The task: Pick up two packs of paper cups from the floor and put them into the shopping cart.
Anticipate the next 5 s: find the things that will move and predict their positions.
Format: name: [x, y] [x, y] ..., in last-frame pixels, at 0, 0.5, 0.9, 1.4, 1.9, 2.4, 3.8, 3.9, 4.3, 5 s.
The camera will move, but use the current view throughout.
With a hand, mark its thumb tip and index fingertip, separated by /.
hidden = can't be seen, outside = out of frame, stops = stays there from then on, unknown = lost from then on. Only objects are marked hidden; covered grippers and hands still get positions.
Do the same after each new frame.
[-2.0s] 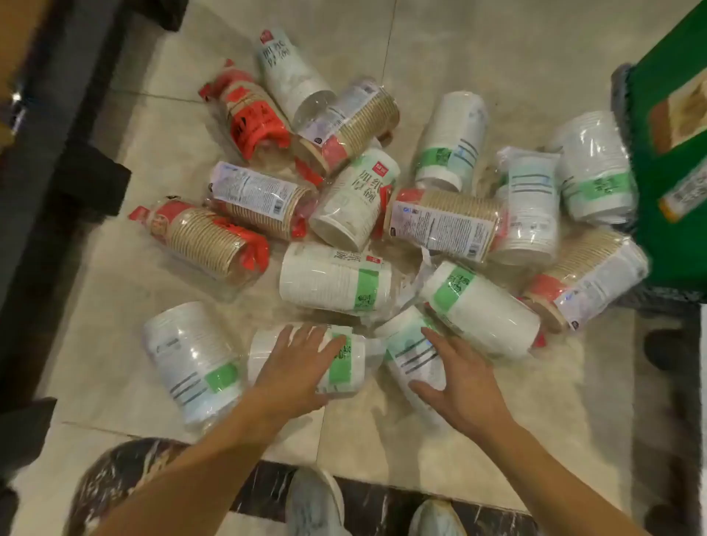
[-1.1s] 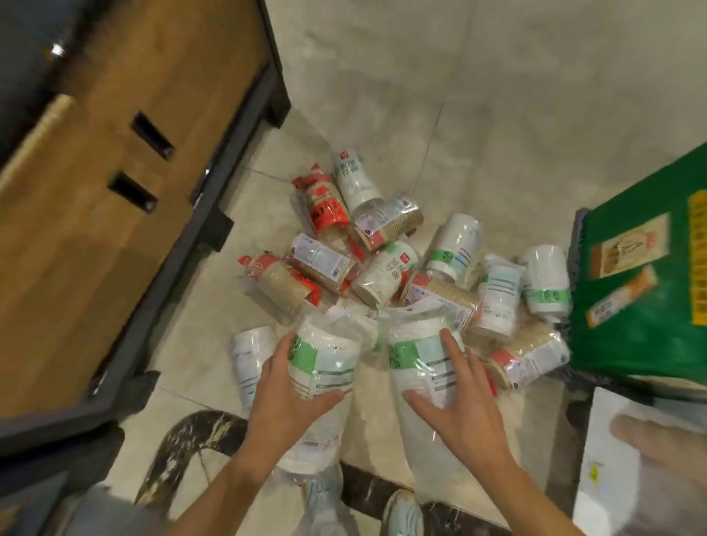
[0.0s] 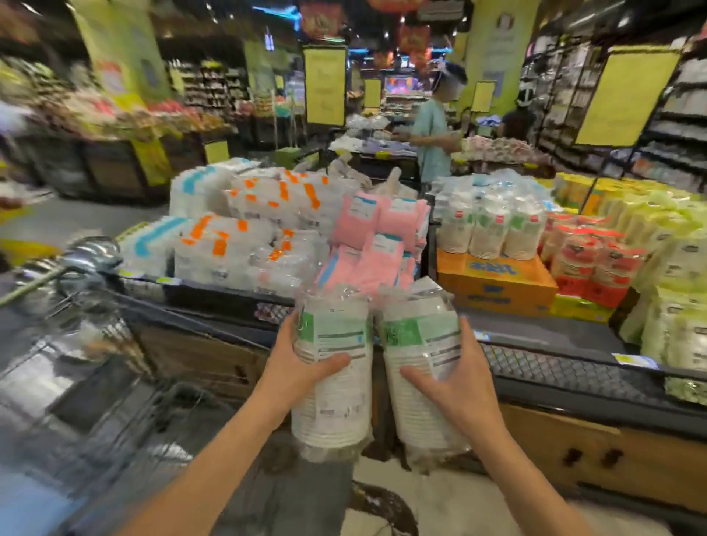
white paper cup pack with green band: [333, 374] [119, 354] [115, 340] [126, 367] [150, 417] [158, 412] hidden hidden hidden hidden
white paper cup pack with green band: [424, 374] [209, 325] [181, 303] [164, 328] [165, 378] [172, 380] hidden hidden hidden hidden
left hand: [350, 357]/[310, 310] [128, 332]/[89, 315] [118, 321]/[76, 328] [125, 346]/[90, 372] [142, 386]/[116, 427] [152, 388]/[128, 412] [507, 463]/[520, 448] [523, 486]/[540, 470] [579, 503]/[579, 493] outside/[558, 525]
right hand: [401, 369]/[443, 313] [183, 324]/[225, 265] [162, 308]/[190, 267] [146, 332]/[163, 300] [148, 377]/[161, 353] [156, 385]/[167, 355] outside outside outside outside

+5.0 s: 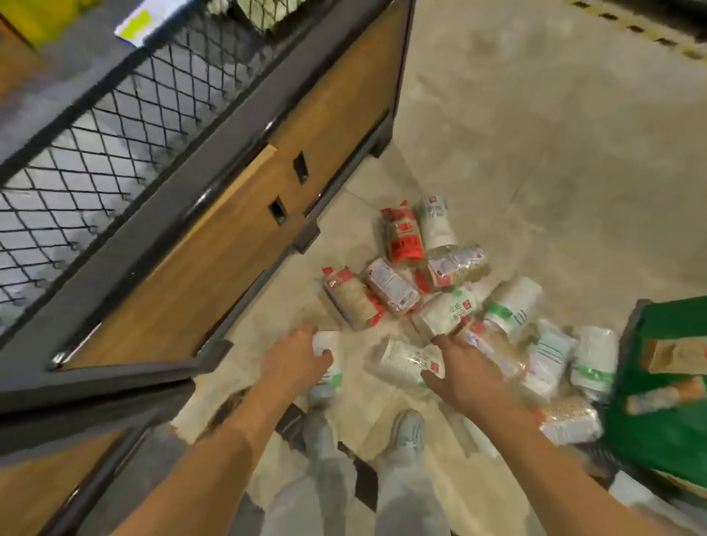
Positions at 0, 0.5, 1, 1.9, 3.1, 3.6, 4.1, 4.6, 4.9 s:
white paper cup pack with green band: [326, 365] [327, 362] [314, 369] hidden hidden hidden outside outside outside
white paper cup pack with green band: [411, 362] [411, 361] [393, 345] hidden hidden hidden outside outside outside
left hand: [329, 347]/[316, 329] [349, 351]/[313, 331] [329, 358]/[286, 335] unknown
right hand: [421, 370]/[431, 339] [386, 374]/[398, 335] [370, 353]/[397, 321] unknown

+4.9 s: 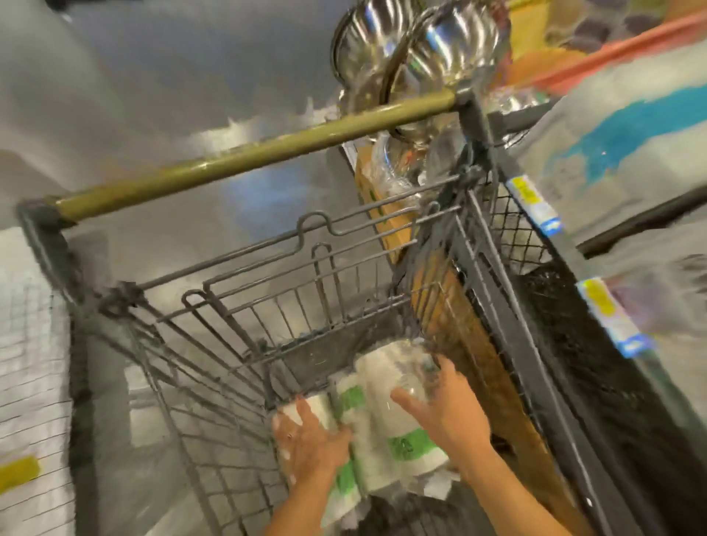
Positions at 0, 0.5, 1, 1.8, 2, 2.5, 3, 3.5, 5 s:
left hand: [352, 416]/[289, 395] outside unknown
right hand: [385, 386]/[437, 352] outside unknown

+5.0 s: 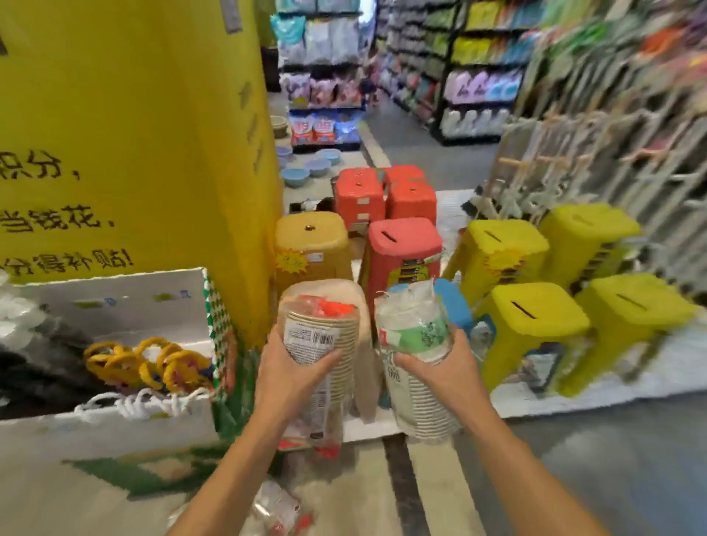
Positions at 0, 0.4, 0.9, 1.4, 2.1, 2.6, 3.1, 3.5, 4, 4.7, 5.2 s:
brown paper cup pack with red trim: [317, 370] [611, 501] outside hidden outside outside outside outside hidden hidden hidden
white paper cup pack with green band: [418, 362] outside hidden hidden outside outside outside hidden hidden hidden hidden
left hand: [341, 353]/[296, 323] [662, 502]/[616, 427] unknown
right hand: [391, 359]/[423, 326] outside unknown

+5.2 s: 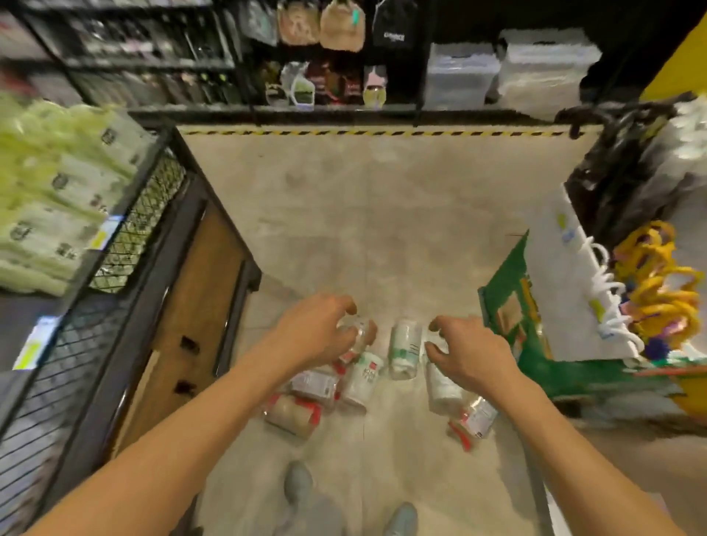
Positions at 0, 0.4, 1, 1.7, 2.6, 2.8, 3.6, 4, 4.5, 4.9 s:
brown paper cup pack with red trim: [292, 413] [292, 413] [289, 409] [256, 399] outside outside hidden hidden hidden outside
brown paper cup pack with red trim: [315, 385] [315, 385] [305, 382] [278, 358] [39, 344] outside hidden hidden hidden hidden
left hand: [357, 325]/[352, 310] [284, 343]/[284, 335] [278, 395]/[257, 405] [254, 372]/[221, 380] outside outside unknown
right hand: [421, 339]/[426, 325] [340, 350]/[347, 340] [289, 383]/[295, 366] [254, 351]/[266, 322] outside outside unknown

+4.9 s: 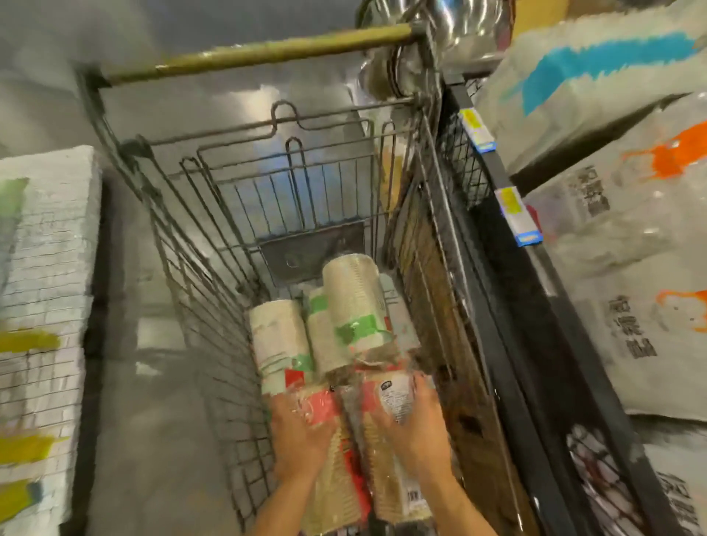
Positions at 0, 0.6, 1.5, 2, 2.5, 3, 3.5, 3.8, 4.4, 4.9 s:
brown paper cup pack with red trim: [326, 459] [311, 460] outside hidden hidden hidden hidden hidden hidden hidden
brown paper cup pack with red trim: [399, 444] [383, 421] outside hidden hidden hidden hidden hidden hidden hidden
left hand: [339, 420]/[293, 390] [328, 416]/[285, 394] outside unknown
right hand: [367, 399]/[405, 371] [355, 391]/[404, 349] outside unknown

